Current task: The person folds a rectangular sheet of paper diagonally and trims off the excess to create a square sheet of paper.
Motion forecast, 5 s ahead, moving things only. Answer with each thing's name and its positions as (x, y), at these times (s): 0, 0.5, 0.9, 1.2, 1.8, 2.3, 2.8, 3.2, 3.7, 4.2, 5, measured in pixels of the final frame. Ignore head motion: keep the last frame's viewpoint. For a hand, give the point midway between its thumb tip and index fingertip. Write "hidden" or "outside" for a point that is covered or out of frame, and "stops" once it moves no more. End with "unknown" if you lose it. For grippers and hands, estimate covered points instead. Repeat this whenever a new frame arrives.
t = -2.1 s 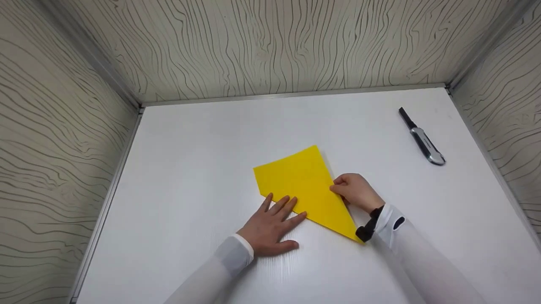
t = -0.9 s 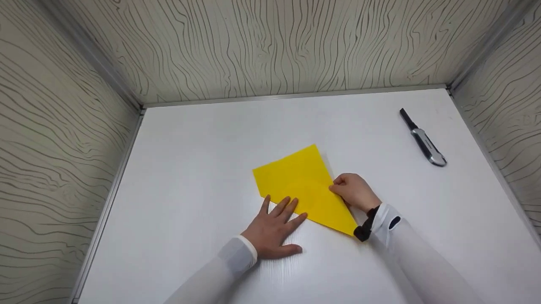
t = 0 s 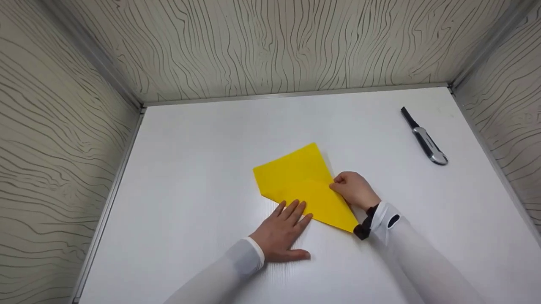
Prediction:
yellow sheet of paper: (303, 183) (302, 182) (290, 180) stops
left hand: (319, 242) (324, 243) (327, 231) stops
right hand: (338, 193) (340, 185) (332, 214) (323, 226) (322, 228) (331, 227) (349, 226) unknown

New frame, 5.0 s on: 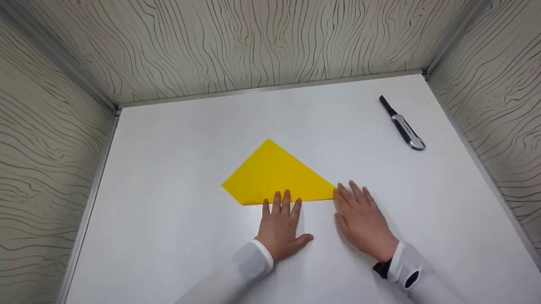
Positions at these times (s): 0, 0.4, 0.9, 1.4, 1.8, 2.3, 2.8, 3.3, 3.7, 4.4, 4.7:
yellow sheet of paper: (274, 177) (274, 176) (271, 176) (271, 177) (271, 177) (272, 177) (291, 181) (291, 180) (291, 181) (303, 166) (313, 157)
left hand: (313, 225) (312, 224) (300, 220) (296, 221) (287, 220) (268, 219) (274, 212) (275, 212) (275, 213) (269, 209) (272, 186)
right hand: (343, 209) (327, 218) (327, 218) (330, 217) (342, 215) (351, 212) (339, 178) (328, 178) (322, 176) (332, 168) (339, 162)

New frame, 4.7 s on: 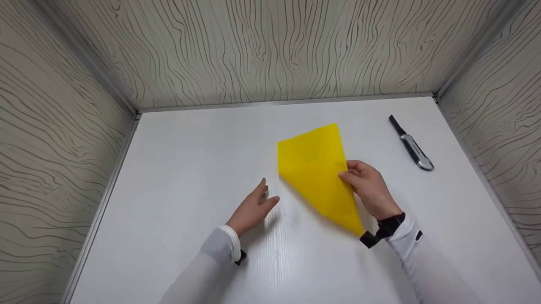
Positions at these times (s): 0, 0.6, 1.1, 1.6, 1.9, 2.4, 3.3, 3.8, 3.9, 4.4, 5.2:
yellow sheet of paper: (320, 170) (306, 162) (306, 156) (308, 157) (308, 159) (306, 161) (304, 163) (301, 163) (301, 162) (303, 166) (307, 178)
left hand: (279, 195) (278, 174) (276, 164) (276, 165) (276, 167) (271, 167) (264, 165) (258, 164) (258, 164) (266, 174) (266, 179)
right hand: (346, 176) (342, 172) (344, 163) (345, 166) (346, 167) (343, 169) (342, 169) (339, 169) (339, 169) (343, 169) (344, 169)

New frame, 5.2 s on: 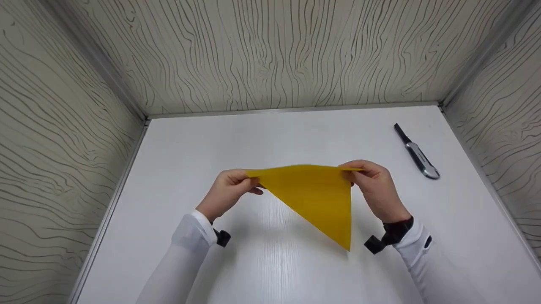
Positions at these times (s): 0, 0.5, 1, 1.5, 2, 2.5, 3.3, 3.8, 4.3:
yellow sheet of paper: (311, 184) (310, 198) (310, 201) (309, 200) (309, 201) (305, 199) (303, 195) (300, 188) (300, 185)
left hand: (271, 184) (264, 187) (260, 191) (257, 192) (266, 190) (265, 194) (270, 188) (268, 183) (279, 187)
right hand: (349, 175) (349, 179) (348, 181) (348, 183) (349, 184) (347, 185) (341, 179) (343, 177) (335, 180)

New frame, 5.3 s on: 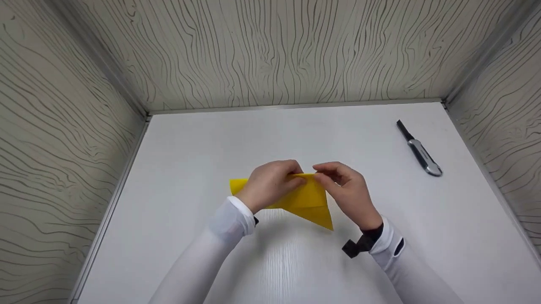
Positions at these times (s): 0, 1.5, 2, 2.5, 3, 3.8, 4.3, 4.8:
left hand: (310, 188) (315, 189) (309, 191) (308, 187) (302, 188) (293, 191) (289, 189) (287, 190)

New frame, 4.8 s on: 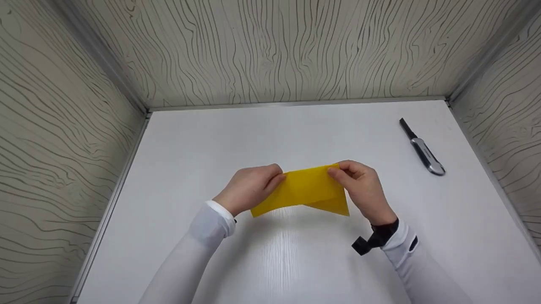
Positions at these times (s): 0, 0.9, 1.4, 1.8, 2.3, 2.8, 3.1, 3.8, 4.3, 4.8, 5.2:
yellow sheet of paper: (301, 188) (311, 188) (317, 188) (319, 188) (315, 190) (295, 196) (300, 197) (302, 197) (306, 190) (310, 188) (317, 185)
left hand: (289, 189) (286, 191) (282, 194) (283, 195) (278, 194) (316, 184) (317, 183) (313, 187) (308, 188) (301, 189) (292, 190)
right hand: (335, 178) (350, 172) (358, 171) (359, 171) (357, 173) (320, 181) (321, 181) (329, 177) (339, 172) (347, 170) (358, 166)

